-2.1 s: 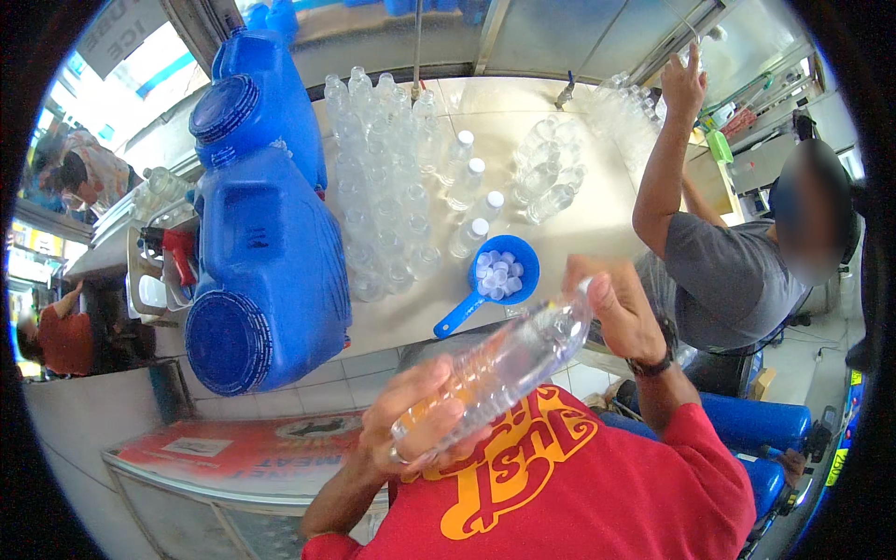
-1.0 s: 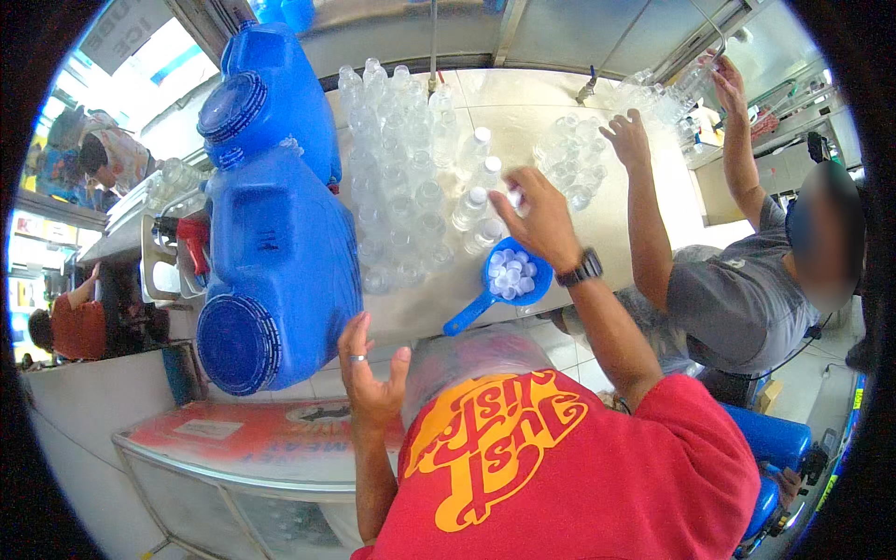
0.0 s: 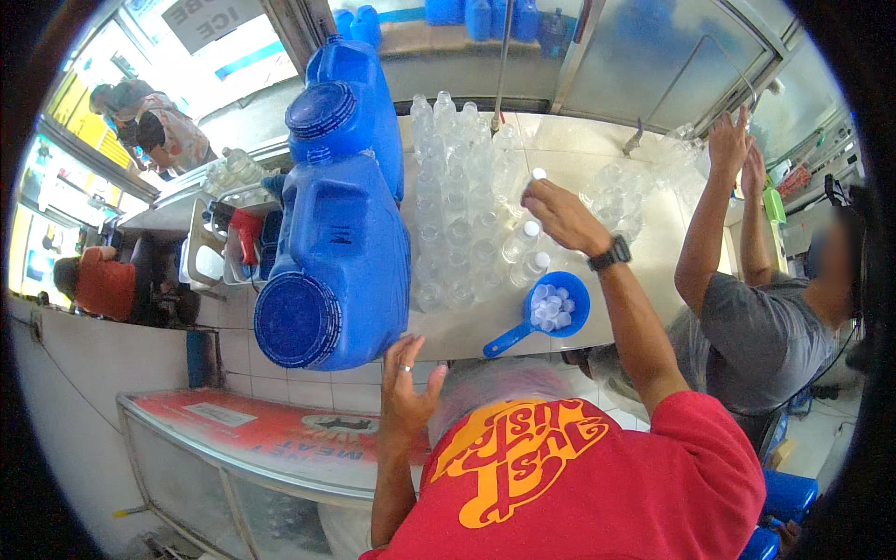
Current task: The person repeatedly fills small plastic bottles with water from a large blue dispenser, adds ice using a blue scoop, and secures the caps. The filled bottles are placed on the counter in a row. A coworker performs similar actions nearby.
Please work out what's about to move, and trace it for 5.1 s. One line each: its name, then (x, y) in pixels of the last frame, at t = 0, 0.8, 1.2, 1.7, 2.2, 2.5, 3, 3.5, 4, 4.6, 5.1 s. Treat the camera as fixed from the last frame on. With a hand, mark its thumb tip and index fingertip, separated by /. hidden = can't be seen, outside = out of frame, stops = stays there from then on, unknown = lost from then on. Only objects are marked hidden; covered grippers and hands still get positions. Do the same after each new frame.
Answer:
clear plastic water bottle: hidden (496, 226) (512, 228) (518, 350) (542, 363) (528, 380) (522, 188) (509, 209) (504, 214) stops
white bottle cap: (528, 200) (497, 212) (589, 207) (599, 328) (646, 349) (622, 331) (542, 160) (526, 181) (513, 197) stops
white bottle cap: hidden hidden hidden hidden hidden hidden hidden hidden hidden (529, 243) (486, 244)
left hand: (441, 369)/(422, 338) (455, 356)/(433, 326) (452, 280)/(443, 251) (458, 350)/(479, 324) (475, 370)/(489, 345) (511, 422)/(482, 377) (472, 345)/(408, 291) (437, 351)/(413, 319) (450, 345)/(441, 319) (444, 359)/(433, 337) (424, 364)/(409, 345)
right hand: (529, 203)/(528, 200) (495, 223)/(492, 209) (581, 229)/(570, 197) (598, 358)/(575, 319) (624, 346)/(639, 320) (623, 297)/(622, 335) (524, 154)/(549, 155) (498, 210)/(516, 192) (545, 301)/(543, 295) (532, 256)/(530, 246) (490, 250)/(491, 243)

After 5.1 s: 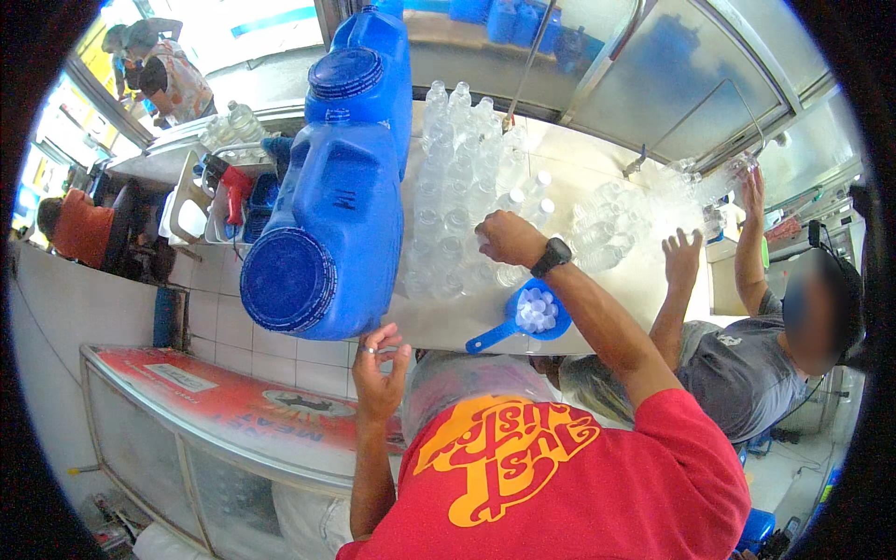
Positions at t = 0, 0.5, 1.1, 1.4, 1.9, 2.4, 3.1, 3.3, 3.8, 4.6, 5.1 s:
clear plastic water bottle: (480, 245) (504, 236) (501, 334) (489, 349) (511, 361) (527, 246) (498, 252) (491, 256) stops
clear plastic water bottle: hidden hidden hidden hidden hidden hidden hidden (476, 279) (476, 279) (479, 276) (487, 299)
white bottle cap: (482, 238) (530, 225) (572, 317) (561, 328) (595, 338) (566, 209) (514, 239) (505, 245) stops
white bottle cap: hidden hidden hidden hidden hidden hidden hidden hidden hidden (483, 271) (517, 300)
left hand: (405, 348)/(393, 326) (440, 311)/(427, 287) (440, 344)/(459, 317) (427, 346)/(457, 332) (481, 400)/(473, 350) (382, 369)/(384, 360) (331, 409)/(335, 407) (320, 413)/(323, 411) (362, 437)/(362, 439) (299, 404)/(298, 407) (349, 396)/(345, 367)
right hand: (484, 244)/(486, 238) (531, 241)/(525, 219) (576, 335)/(561, 293) (555, 358)/(564, 322) (595, 304)/(601, 337) (544, 195)/(571, 204) (495, 231)/(507, 212) (531, 287)/(531, 283) (520, 311)/(520, 302) (483, 283)/(482, 266) (503, 307)/(506, 289)

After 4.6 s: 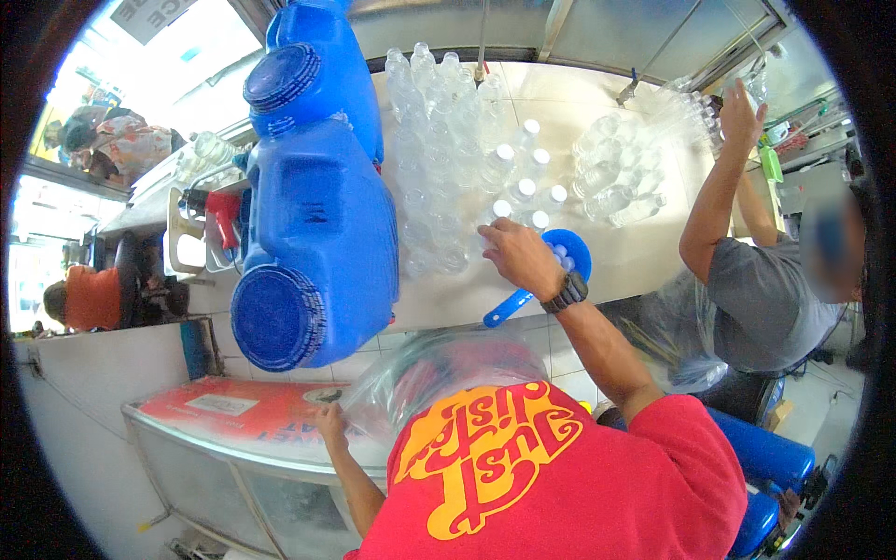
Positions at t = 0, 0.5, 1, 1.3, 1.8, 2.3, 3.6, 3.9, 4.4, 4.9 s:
clear plastic water bottle: (483, 245) (492, 277) (482, 381) (475, 379) (516, 367) (542, 326) (495, 264) stops
white bottle cap: (487, 238) (515, 274) (576, 381) (567, 380) (607, 337) (621, 288) (508, 259) stops
white bottle cap: hidden hidden hidden hidden hidden hidden hidden hidden (570, 264) (480, 250)
left hand: (337, 405)/(336, 408) (378, 393)/(369, 363) (417, 394)/(460, 347) (399, 377)/(440, 344) (447, 365)/(484, 357) (512, 370)/(508, 311) (435, 366)/(426, 338) (429, 371)/(419, 342) (425, 370)/(414, 339) (423, 368)/(411, 341)
right hand: (489, 252)/(484, 234) (511, 284)/(511, 263) (556, 411)/(570, 353) (555, 411)/(546, 355) (588, 359)/(616, 324) (613, 274)/(610, 295) (549, 255)/(549, 252) (550, 261)/(552, 257) (567, 267)/(568, 252) (481, 266)/(468, 245)

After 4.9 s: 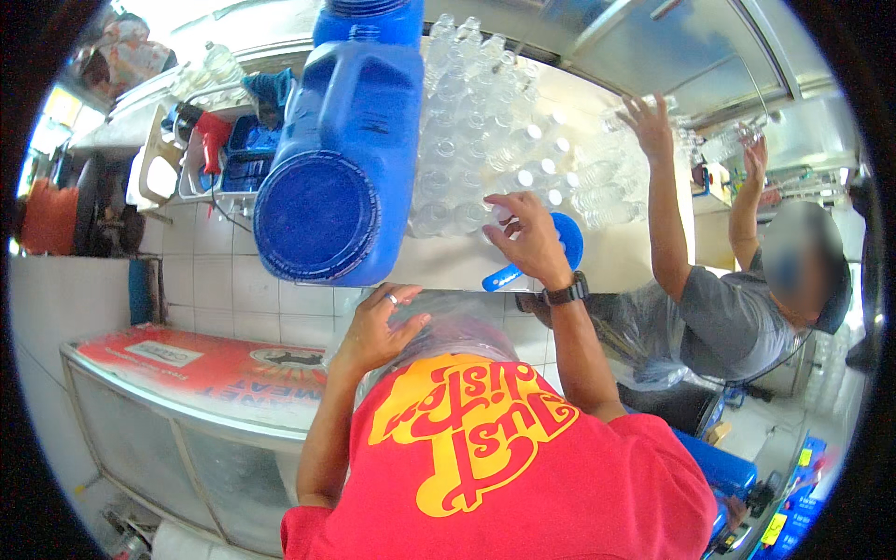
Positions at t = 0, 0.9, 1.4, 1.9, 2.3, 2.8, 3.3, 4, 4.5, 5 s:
clear plastic water bottle: (473, 217) (499, 253) (506, 304) (494, 313) (506, 308) (514, 273) (473, 221) stops
white bottle cap: (500, 211) (546, 245) (606, 284) (590, 301) (607, 293) (601, 237) (546, 226) (488, 216) stops
white bottle cap: hidden hidden hidden hidden hidden hidden hidden hidden (559, 207) (478, 177)
left hand: (426, 320)/(417, 289) (438, 289)/(431, 263) (432, 308)/(459, 279) (414, 298)/(448, 292) (444, 301)/(468, 290) (477, 321)/(475, 257) (445, 308)/(424, 256) (436, 295)/(425, 256) (424, 294)/(416, 265) (413, 308)/(409, 283)
right hand: (498, 228)/(490, 205) (539, 263)/(538, 232) (589, 314)/(595, 262) (579, 333)/(578, 281) (592, 297)/(609, 276) (574, 228)/(587, 245) (481, 238)/(489, 209) (536, 236)/(538, 236) (552, 216)/(556, 211) (480, 191)/(479, 175)

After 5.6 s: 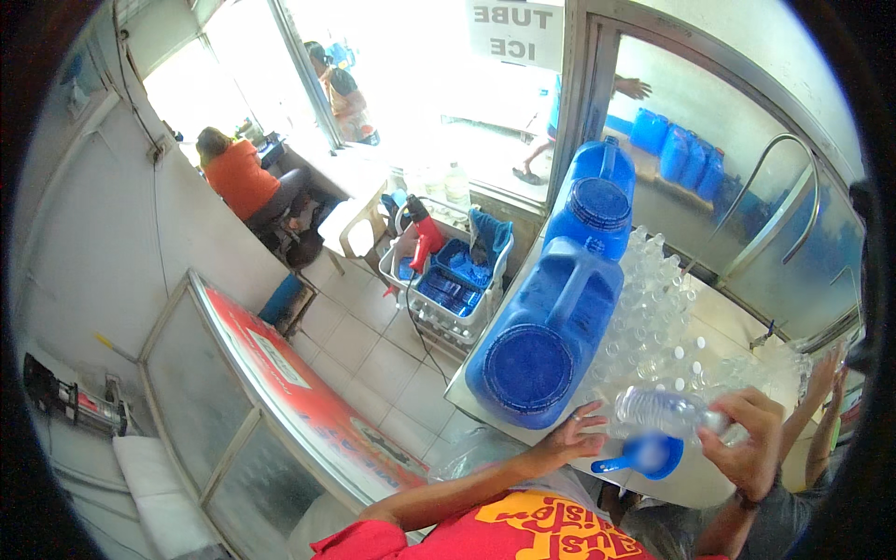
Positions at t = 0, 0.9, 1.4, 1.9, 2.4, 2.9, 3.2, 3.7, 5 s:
clear plastic water bottle: (664, 413) (640, 473) (653, 478) (677, 445) (681, 377) (632, 391) stops
white bottle cap: (715, 420) (710, 469) (712, 478) (733, 428) (705, 360) (674, 379) (655, 389) stops
left hand: (597, 441)/(607, 415) (590, 450)/(612, 454) (617, 486)/(629, 450) (606, 487)/(625, 429) (537, 471)/(542, 432) (551, 477)/(552, 455) (556, 475)/(558, 454) (554, 479)/(553, 462) (563, 472)/(562, 461)
right hand: (702, 435)/(714, 409) (688, 498)/(715, 465) (726, 454)/(713, 474) (717, 416)/(735, 426) (683, 352)/(702, 355) (619, 389)/(633, 368) (607, 423)/(624, 408) (614, 410)/(631, 391) (648, 439)/(653, 437)

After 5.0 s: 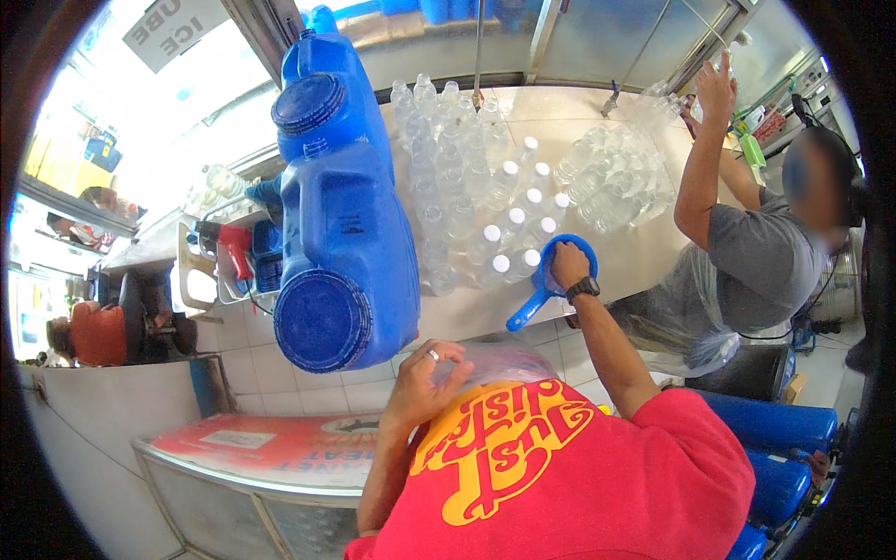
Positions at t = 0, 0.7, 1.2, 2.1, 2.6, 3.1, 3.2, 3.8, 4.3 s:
clear plastic water bottle: hidden (474, 205) (462, 214) (507, 265) (484, 339) (514, 350) (512, 347) (521, 213) (495, 209)
white bottle cap: hidden (570, 208) (468, 200) (577, 226) (548, 296) (596, 319) (607, 311) (557, 163) hidden
left hand: (468, 368)/(457, 358) (468, 368)/(462, 353) (452, 373)/(442, 358) (449, 335)/(454, 287) (429, 353)/(450, 329) (452, 357)/(475, 344) (464, 371)/(465, 338) (492, 336)/(440, 271) (468, 372)/(429, 330)
right hand: (555, 257)/(560, 251) (569, 220)/(562, 202) (468, 207)/(462, 194) (570, 253)/(550, 212) (554, 336)/(525, 285) (582, 314)/(605, 297) (595, 289)/(612, 296) (532, 157)/(561, 159) (491, 194)/(502, 176)

